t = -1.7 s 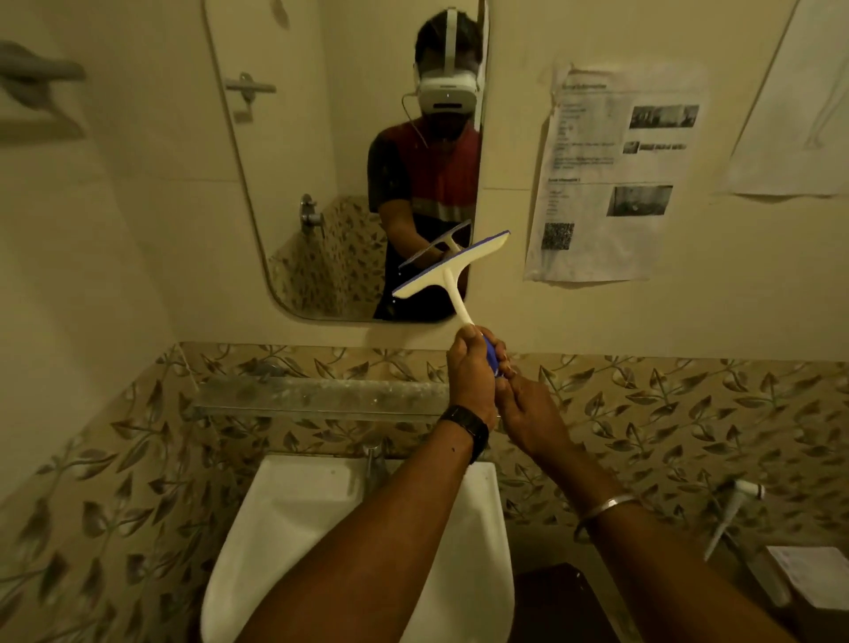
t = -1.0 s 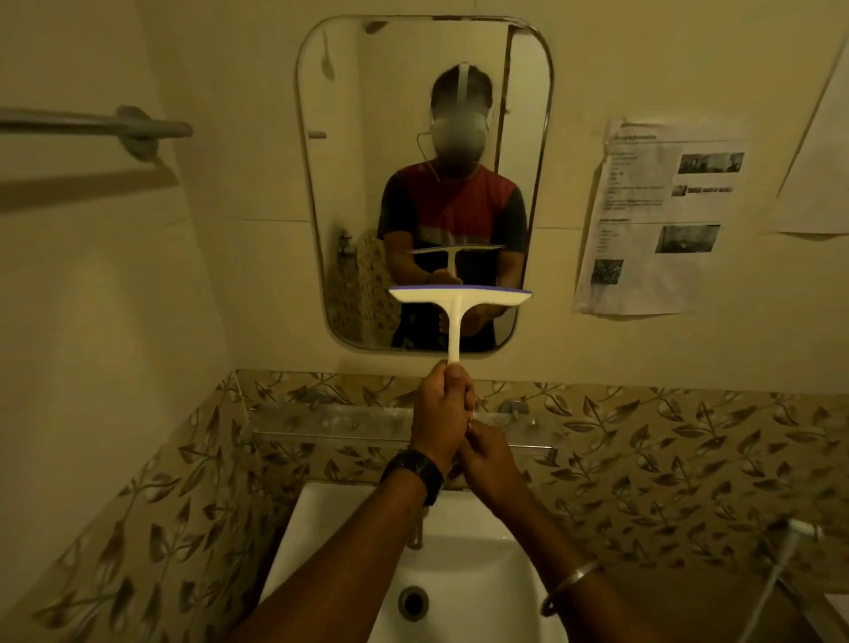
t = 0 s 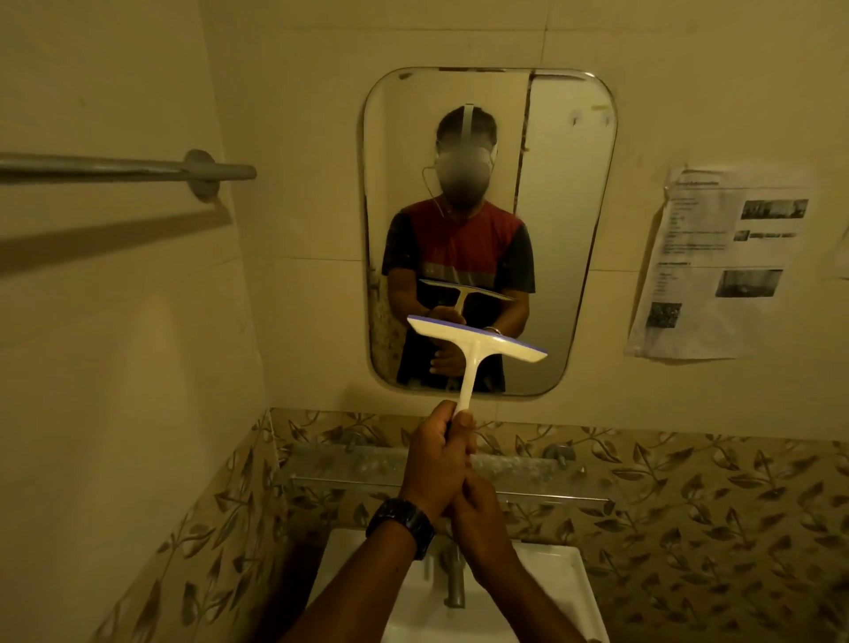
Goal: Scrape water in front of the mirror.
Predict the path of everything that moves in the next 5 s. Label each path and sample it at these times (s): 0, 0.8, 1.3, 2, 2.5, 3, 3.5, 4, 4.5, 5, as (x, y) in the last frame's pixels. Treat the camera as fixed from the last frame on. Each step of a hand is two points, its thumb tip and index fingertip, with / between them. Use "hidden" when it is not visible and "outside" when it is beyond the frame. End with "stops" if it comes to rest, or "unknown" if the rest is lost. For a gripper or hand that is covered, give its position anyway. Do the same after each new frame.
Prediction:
white squeegee with blue grip: (471, 370) (462, 276) (468, 198) (533, 108) (516, 161) (560, 110) (526, 188) (566, 99) (539, 175) (530, 147)
left hand: (465, 410)/(471, 430) (459, 318)/(473, 327) (468, 241)/(481, 245) (527, 144)/(531, 155) (512, 196)/(516, 207) (555, 141)/(559, 160) (528, 210)/(531, 231) (568, 115)/(571, 142) (542, 186)/(550, 210) (533, 163)/(539, 184)
right hand: (447, 474)/(429, 482) (449, 373)/(430, 386) (462, 298)/(445, 313) (503, 219)/(489, 237) (478, 267)/(469, 278) (527, 213)/(506, 241) (503, 277)/(484, 299) (563, 170)/(525, 206) (538, 242)/(508, 270) (525, 215)/(492, 247)

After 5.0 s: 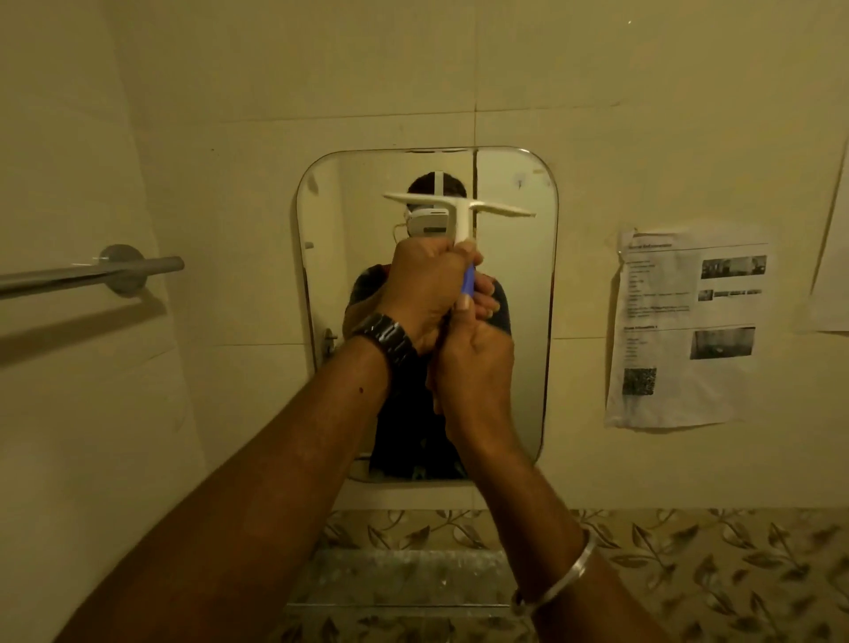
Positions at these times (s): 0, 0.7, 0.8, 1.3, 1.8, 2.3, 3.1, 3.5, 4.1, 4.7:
white squeegee with blue grip: (463, 228) (436, 226) (422, 260) (380, 169) (354, 240) (348, 272) (343, 290) (339, 196) (374, 207) (422, 283)
left hand: (470, 242)/(480, 262) (442, 240)/(456, 261) (429, 276)/(441, 297) (385, 187)/(404, 208) (359, 253)/(381, 272) (354, 291)/(373, 305) (352, 307)/(370, 326) (344, 204)/(365, 233) (380, 216)/(399, 243) (432, 288)/(447, 315)
right hand: (464, 299)/(431, 334) (434, 301)/(405, 339) (421, 337)/(391, 377) (385, 236)/(353, 279) (360, 308)/(329, 350) (350, 336)/(327, 369) (348, 359)/(322, 401) (341, 269)/(315, 312) (374, 283)/(341, 328) (419, 354)/(385, 402)

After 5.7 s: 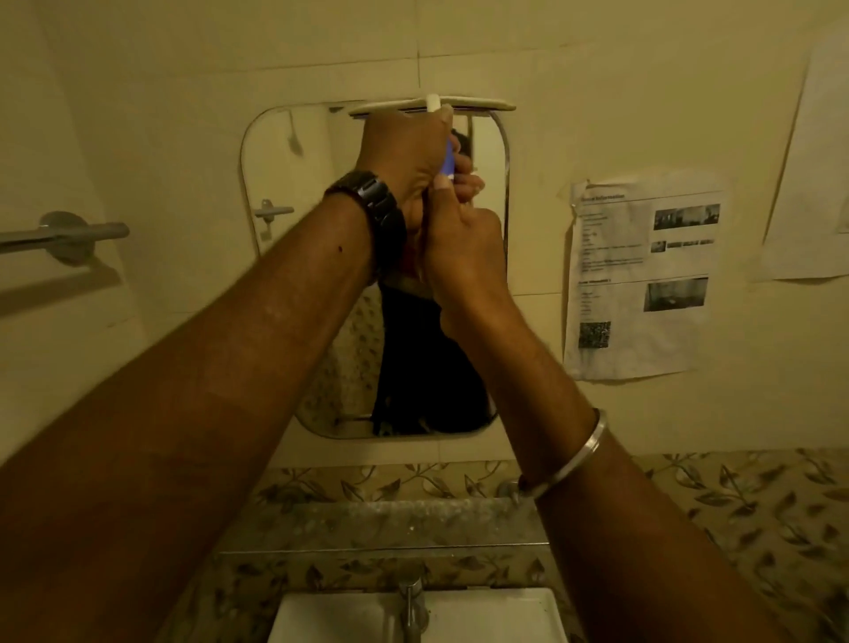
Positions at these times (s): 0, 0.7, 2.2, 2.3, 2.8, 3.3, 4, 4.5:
white squeegee with blue grip: (434, 110) (463, 140) (386, 254) (379, 233) (317, 323) (282, 279) (270, 274) (269, 280)
left hand: (445, 113)/(460, 150) (468, 147)/(479, 179) (393, 266)/(396, 296) (386, 241)/(388, 271) (325, 338)/(333, 362) (290, 295)/(305, 321) (280, 282)/(301, 308) (276, 290)/(303, 308)
right hand: (444, 180)/(404, 226) (468, 211)/(434, 256) (366, 339)/(327, 365) (357, 316)/(321, 338) (299, 404)/(261, 443) (278, 366)/(254, 410) (275, 344)/(258, 400) (288, 346)/(281, 402)

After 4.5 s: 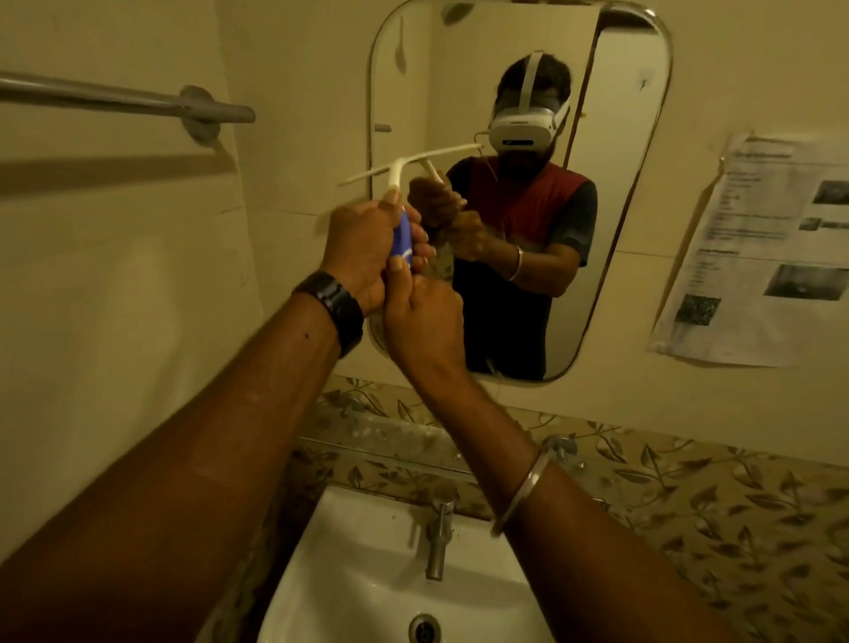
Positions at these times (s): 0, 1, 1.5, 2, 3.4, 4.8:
white squeegee with blue grip: (394, 186) (473, 249) (520, 216) (556, 284) (496, 326) (443, 295)
left hand: (396, 198)/(419, 221) (479, 267)/(503, 289) (519, 228)/(541, 257) (558, 297)/(574, 326) (500, 338)/(494, 363) (442, 309)/(441, 339)
right hand: (401, 256)/(384, 309) (493, 326)/(488, 372) (536, 291)/(514, 341) (558, 363)/(537, 410) (455, 398)/(426, 415) (408, 369)/(373, 392)

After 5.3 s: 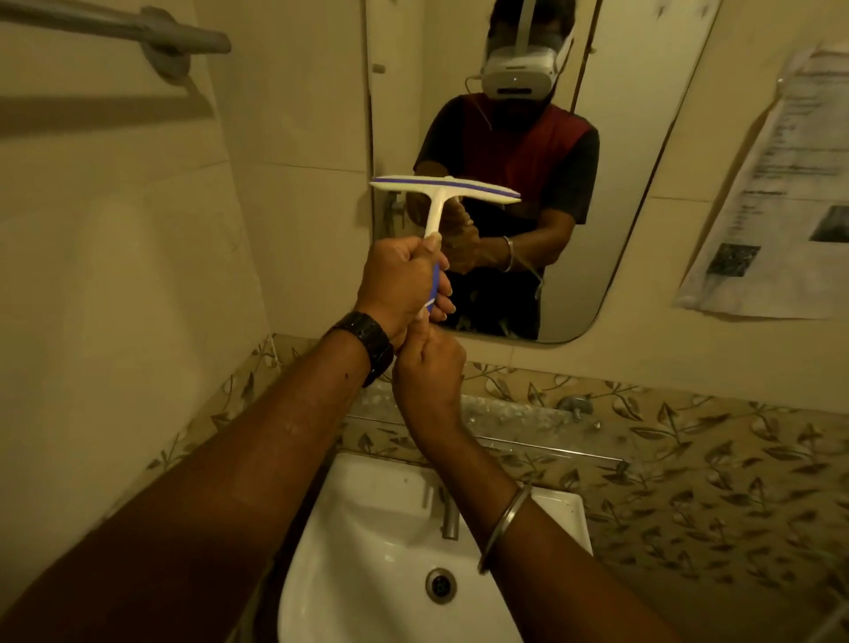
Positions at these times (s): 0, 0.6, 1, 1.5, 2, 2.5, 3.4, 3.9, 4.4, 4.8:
white squeegee with blue grip: (434, 219) (391, 211) (429, 296) (414, 283) (388, 265) (395, 269) (383, 273) (436, 306) (483, 321) (476, 259)
left hand: (434, 237)/(447, 271) (392, 221)/(417, 251) (432, 309)/(454, 333) (422, 298)/(449, 315) (391, 280)/(421, 294) (399, 282)/(427, 298) (380, 283)/(409, 298) (438, 321)/(466, 339) (489, 341)/(516, 358) (484, 276)/(514, 293)
right hand: (422, 310)/(397, 349) (400, 287)/(387, 335) (440, 368)/(437, 415) (446, 349)/(464, 388) (417, 326)/(437, 368) (424, 334)/(443, 377) (406, 332)/(427, 376) (461, 377)/(470, 413) (513, 396)/(523, 431) (518, 328)/(529, 372)

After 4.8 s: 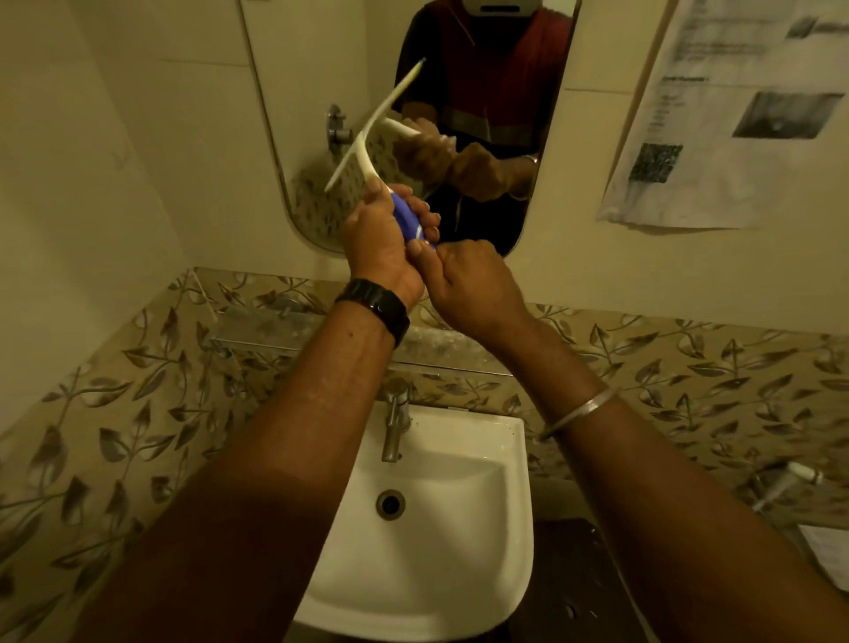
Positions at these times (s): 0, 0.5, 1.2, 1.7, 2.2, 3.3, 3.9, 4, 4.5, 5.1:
white squeegee with blue grip: (365, 162) (435, 211) (441, 217) (318, 238) (355, 244) (429, 240) (519, 271) (537, 279) (536, 290) (451, 345)
left hand: (379, 184)/(411, 200) (442, 236)/(469, 258) (444, 240)/(473, 259) (337, 248)/(360, 250) (374, 257)/(404, 262) (456, 253)/(481, 257) (544, 297)/(569, 304) (554, 303)/(581, 314) (543, 311)/(577, 333) (462, 362)/(484, 372)
right hand: (414, 239)/(433, 288) (468, 302)/(465, 343) (470, 303)/(464, 346) (373, 273)/(414, 292) (417, 294)/(462, 315) (496, 288)/(535, 314) (584, 337)/(612, 370) (591, 350)/(617, 385) (581, 372)/(582, 419) (471, 423)/(442, 479)

